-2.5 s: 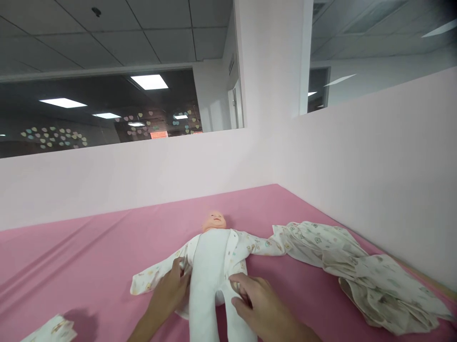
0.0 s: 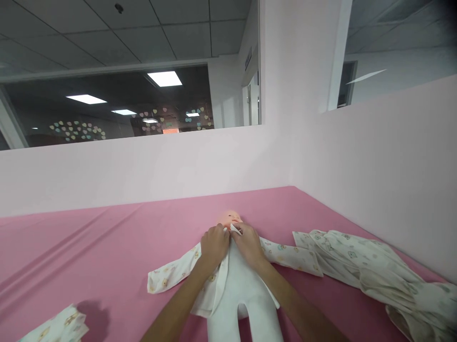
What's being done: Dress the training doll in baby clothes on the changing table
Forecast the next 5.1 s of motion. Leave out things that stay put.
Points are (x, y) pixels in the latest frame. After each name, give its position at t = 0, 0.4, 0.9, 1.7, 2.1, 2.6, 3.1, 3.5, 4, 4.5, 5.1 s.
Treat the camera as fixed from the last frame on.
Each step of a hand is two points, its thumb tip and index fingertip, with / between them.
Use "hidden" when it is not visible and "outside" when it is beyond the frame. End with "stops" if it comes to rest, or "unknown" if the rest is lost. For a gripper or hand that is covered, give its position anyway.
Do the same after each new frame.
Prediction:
white printed baby shirt: (221, 264) (220, 263) (222, 266) (223, 267) (222, 270) (221, 267) (223, 266) (232, 254) (235, 251) stops
left hand: (225, 230)/(224, 234) (223, 230)/(225, 230) (226, 229)/(229, 231) (230, 232)/(231, 239) (227, 237)/(231, 241) (230, 232)/(228, 241) (233, 235)/(233, 239) (225, 255)/(222, 259) (226, 249)/(223, 258) (226, 251)/(231, 251) (228, 254)/(234, 260)
right hand: (234, 231)/(235, 237) (235, 223)/(231, 228) (237, 225)/(232, 227) (238, 226)/(236, 232) (237, 234)/(230, 237) (238, 241)/(230, 236) (239, 240)/(231, 238) (248, 253)/(243, 250) (249, 247)/(246, 252) (250, 248)/(244, 251) (245, 251)/(239, 255)

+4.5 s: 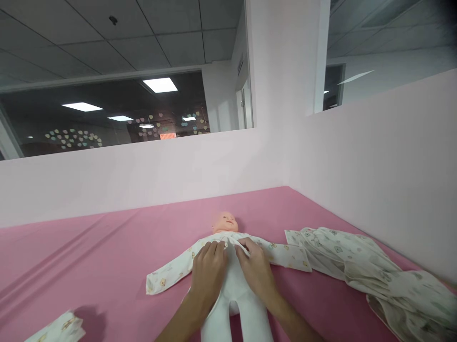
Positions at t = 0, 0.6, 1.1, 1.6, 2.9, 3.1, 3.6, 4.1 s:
left hand: (218, 251)/(223, 251) (221, 254)/(226, 259) (222, 257)/(228, 261) (226, 249)/(225, 261) (216, 274)/(223, 276) (218, 272)/(225, 268) (220, 263)/(226, 259) (226, 269)/(231, 272)
right hand: (240, 247)/(235, 250) (236, 249)/(231, 254) (239, 260)/(228, 258) (241, 266)/(225, 264) (250, 272)/(245, 274) (245, 271)/(240, 275) (241, 272)/(237, 274) (238, 267)/(234, 268)

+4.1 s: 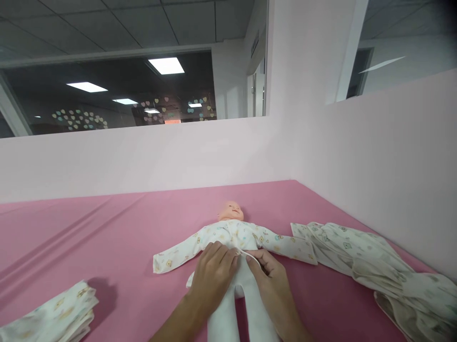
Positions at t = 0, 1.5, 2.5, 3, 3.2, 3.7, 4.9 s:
white printed baby shirt: (233, 239) (232, 242) (238, 252) (233, 228) (233, 228) (235, 232) (239, 288)
white printed baby pants: (57, 314) (57, 314) (57, 314) (57, 314) (57, 314) (57, 314) outside
left hand: (233, 255)/(237, 259) (232, 254)/(231, 268) (199, 288)/(206, 276) (199, 227)/(203, 228) (203, 231)/(205, 232) (201, 275)/(208, 243) (71, 330)/outside
right hand: (247, 254)/(241, 255) (241, 276)/(237, 254) (269, 281)/(259, 276) (257, 224)/(257, 231) (260, 232)/(258, 233) (263, 258)/(270, 263) (268, 273)/(262, 270)

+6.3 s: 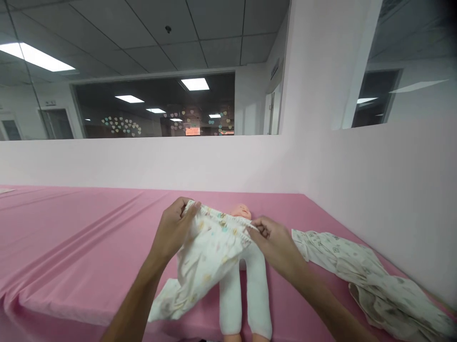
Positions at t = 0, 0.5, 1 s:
white printed baby pants: (207, 252) (204, 275) (218, 290)
left hand: (201, 205)/(197, 216) (242, 211)/(237, 218) (264, 224)/(254, 232)
right hand: (248, 232)/(248, 238) (237, 223)/(236, 224) (234, 245)/(230, 242)

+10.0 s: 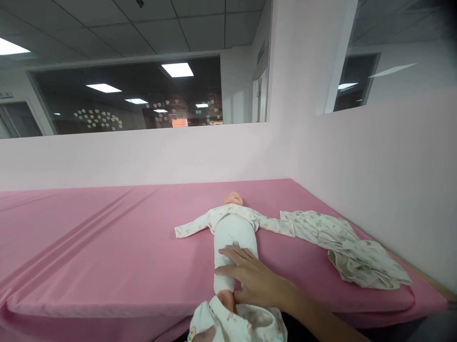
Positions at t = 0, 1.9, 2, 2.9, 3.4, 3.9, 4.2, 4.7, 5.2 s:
white printed baby pants: hidden (232, 298) (233, 296) (233, 291) (228, 297) (231, 289) (234, 290) (245, 298) (235, 256)
right hand: (237, 294)/(216, 277) (235, 285)/(226, 277) (235, 281)/(225, 275) (236, 273)/(233, 279) (229, 309)/(218, 265) (237, 278)/(221, 265) (250, 308)/(244, 267) (266, 302)/(261, 311) (270, 244)/(267, 249)

